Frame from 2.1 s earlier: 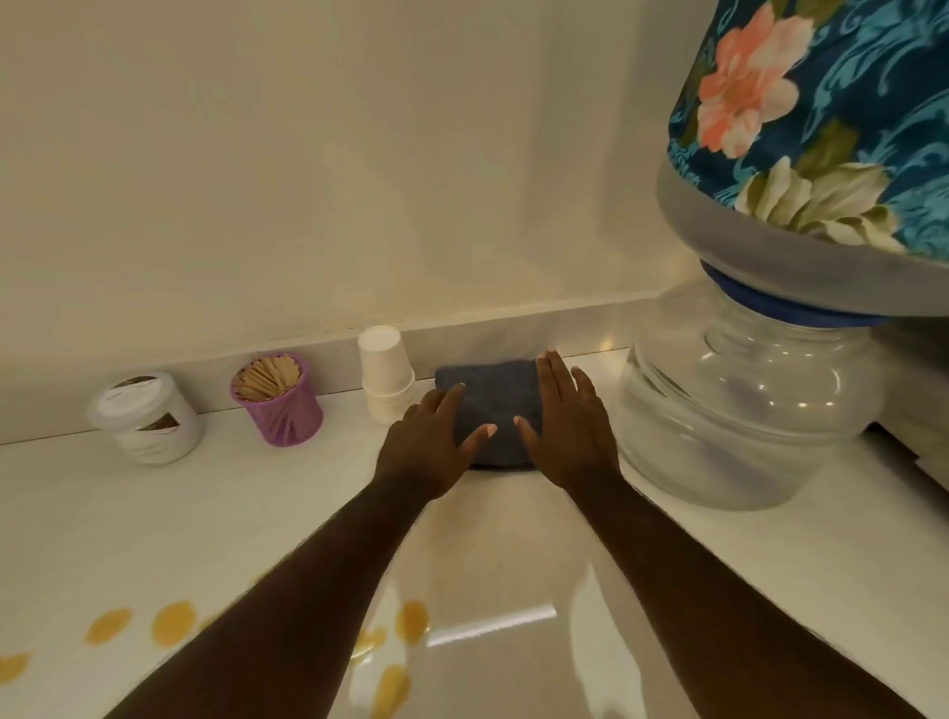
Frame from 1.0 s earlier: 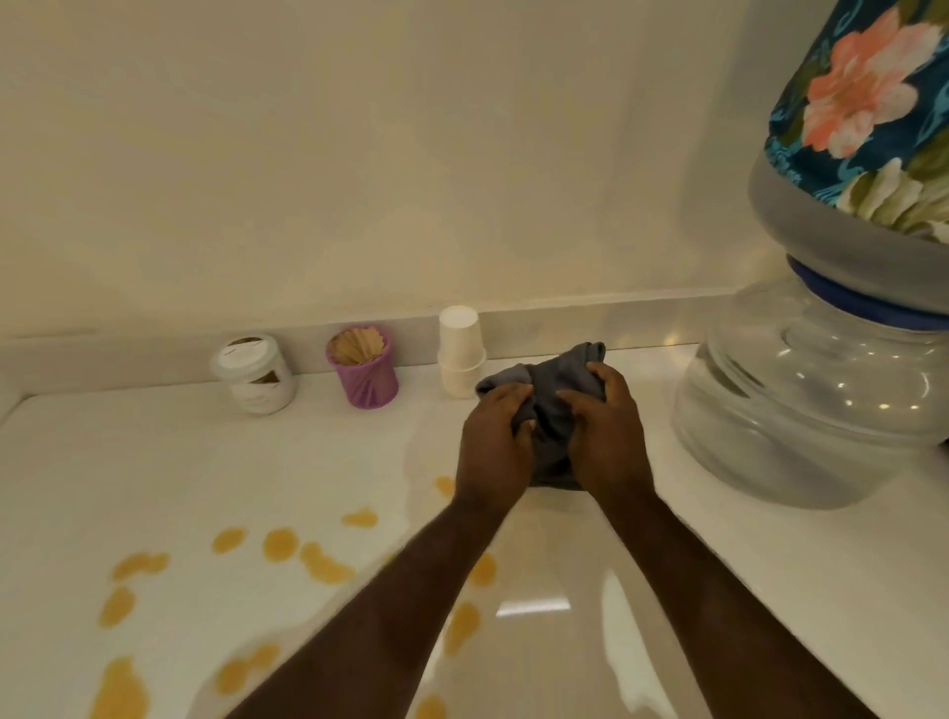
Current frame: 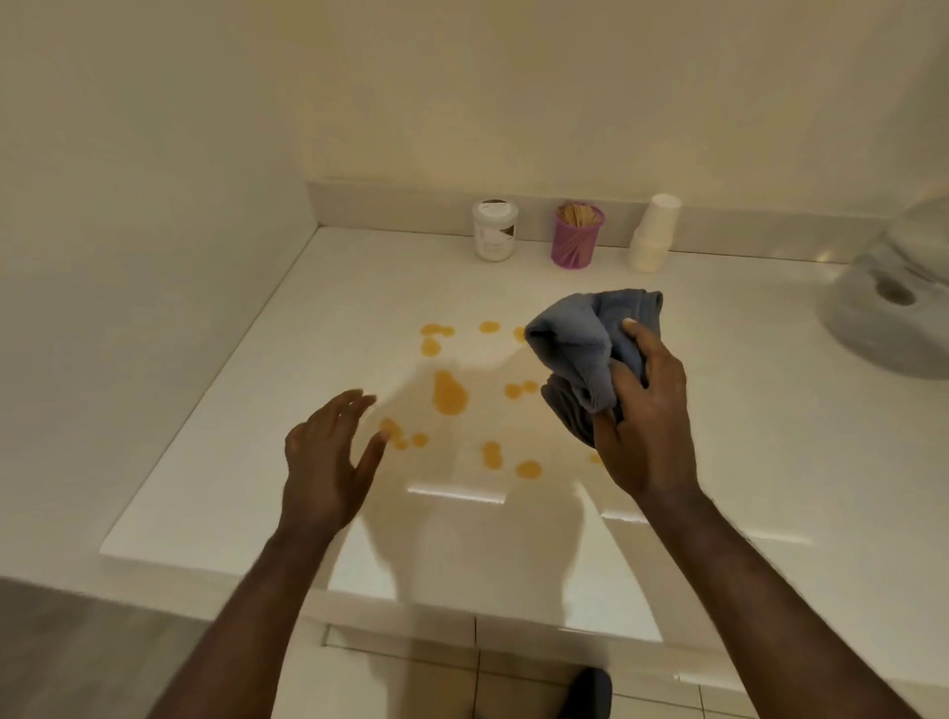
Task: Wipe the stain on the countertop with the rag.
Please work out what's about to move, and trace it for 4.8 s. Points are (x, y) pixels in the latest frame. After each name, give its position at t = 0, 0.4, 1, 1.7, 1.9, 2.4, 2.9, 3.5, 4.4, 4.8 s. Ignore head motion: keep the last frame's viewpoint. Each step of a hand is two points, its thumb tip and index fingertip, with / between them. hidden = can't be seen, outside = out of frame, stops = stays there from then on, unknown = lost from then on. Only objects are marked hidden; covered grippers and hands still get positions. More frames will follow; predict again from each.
dark gray-blue rag: (596, 356) (515, 419) (515, 442) (515, 433) (520, 452) (480, 432) (443, 396) (423, 387) (462, 332) (539, 352)
left hand: (385, 432)/(371, 401) (360, 479)/(327, 441) (359, 480)/(324, 438) (369, 480)/(338, 433) (371, 484)/(341, 435) (336, 449)/(313, 416) (335, 418)/(326, 390) (343, 418)/(329, 393) (362, 376)/(360, 349) (365, 378)/(360, 351)
right hand: (589, 376)/(600, 359) (517, 446)/(527, 413) (471, 448)/(480, 411) (462, 434)/(490, 396) (449, 458)/(485, 412) (417, 437)/(453, 393) (388, 400)/(412, 362) (368, 394)/(396, 355) (410, 328)/(442, 302) (488, 346)/(522, 321)

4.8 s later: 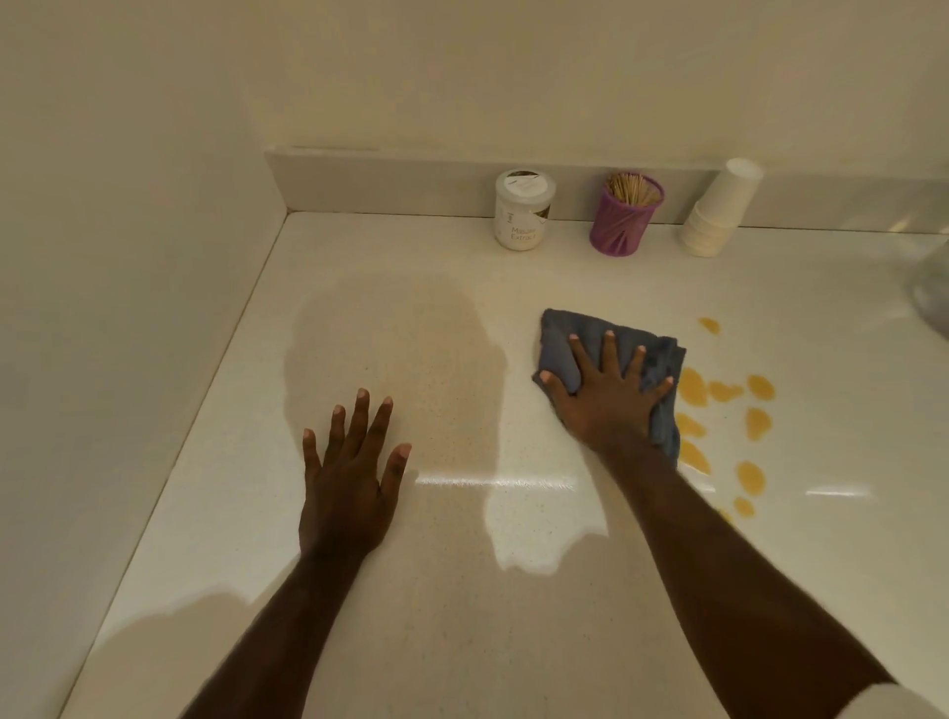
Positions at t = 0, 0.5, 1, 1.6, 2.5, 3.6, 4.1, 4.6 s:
dark gray-blue rag: (611, 379) (660, 368) (681, 338) (741, 349) (796, 497) (601, 496) (844, 488) (819, 591)
left hand: (400, 447)/(383, 400) (403, 449)/(381, 401) (473, 477)/(451, 421) (536, 507)/(501, 446) (542, 510)/(494, 451) (532, 511)/(490, 448) (535, 517)/(498, 451) (537, 518)/(500, 451)
right hand: (545, 374)/(580, 335) (599, 362)/(631, 328) (621, 335)/(645, 302) (679, 344)/(701, 310) (710, 488)/(734, 433) (538, 515)/(555, 451) (772, 474)/(814, 432) (742, 565)/(798, 512)

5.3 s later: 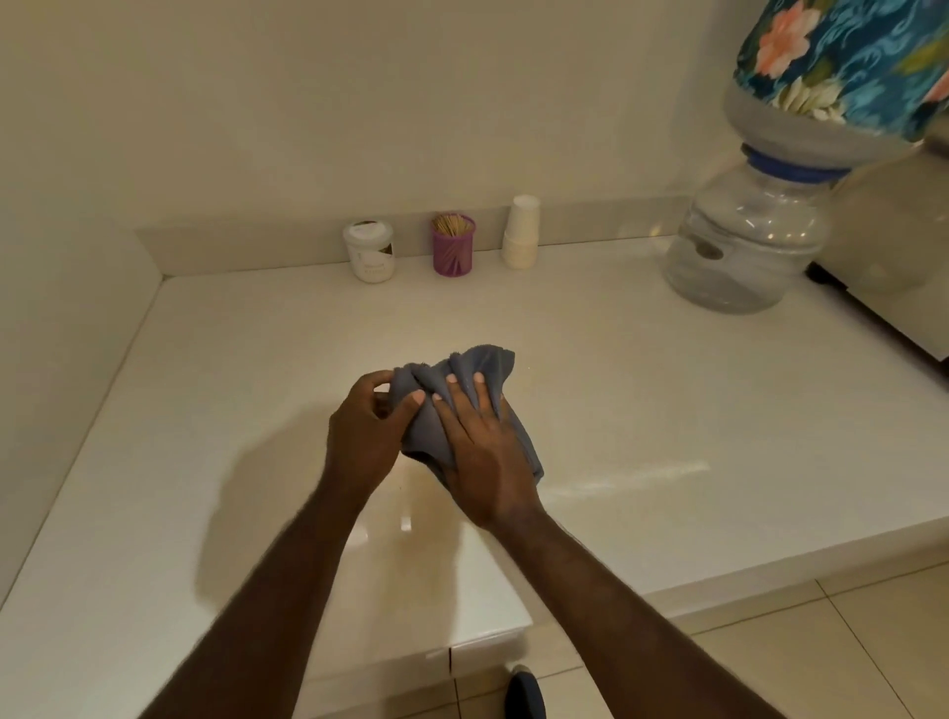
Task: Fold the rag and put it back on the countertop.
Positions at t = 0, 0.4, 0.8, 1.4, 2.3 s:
dark gray-blue rag: (463, 411) (502, 382) (571, 316) (639, 256) (598, 266)
left hand: (417, 388)/(398, 371) (477, 338)/(458, 321) (546, 293)/(526, 277) (608, 235)/(604, 234) (583, 264)/(576, 242)
right hand: (427, 451)/(442, 389) (496, 385)/(526, 329) (585, 308)/(624, 273) (654, 228)/(668, 238) (611, 251)/(624, 236)

